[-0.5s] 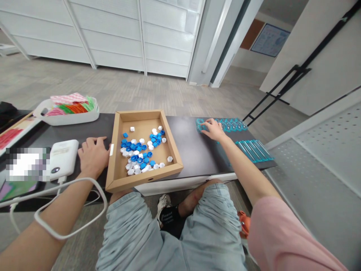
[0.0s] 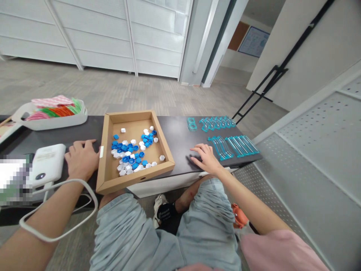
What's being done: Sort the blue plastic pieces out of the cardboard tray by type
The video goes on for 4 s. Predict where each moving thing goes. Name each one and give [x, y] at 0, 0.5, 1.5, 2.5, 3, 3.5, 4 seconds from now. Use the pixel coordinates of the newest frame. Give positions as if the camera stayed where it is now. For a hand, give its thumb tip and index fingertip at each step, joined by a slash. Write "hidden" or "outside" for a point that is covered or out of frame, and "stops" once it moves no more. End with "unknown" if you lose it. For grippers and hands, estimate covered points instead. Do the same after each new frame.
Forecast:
blue hexagonal plastic cap: hidden hidden hidden hidden hidden [157, 140] [186, 139]
left hand: [99, 145]/[92, 142] [98, 145]/[92, 142] [100, 145]/[91, 141] [96, 146]/[90, 141] [98, 146]/[90, 141] [96, 146]/[89, 141] [92, 146]/[87, 142]
right hand: [192, 157]/[188, 150] [198, 154]/[199, 146] [198, 155]/[198, 147] [136, 158]/[134, 155] [131, 154]/[126, 155] [156, 141]/[155, 138] [183, 140]/[181, 137]

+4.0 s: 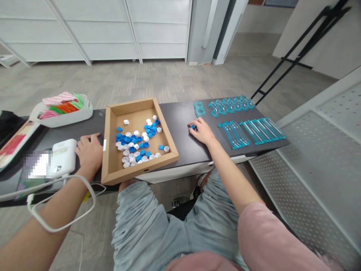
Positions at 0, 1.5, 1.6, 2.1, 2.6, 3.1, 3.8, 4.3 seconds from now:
blue hexagonal plastic cap: [193, 126] [192, 128] [192, 128] [192, 128] [192, 128] [189, 128] [174, 121] [174, 121]
right hand: [189, 129]/[188, 125] [197, 112]/[196, 105] [197, 112]/[196, 105] [198, 114]/[198, 103] [192, 115]/[190, 109] [191, 135]/[186, 128] [173, 141]/[172, 126] [171, 148]/[170, 129]

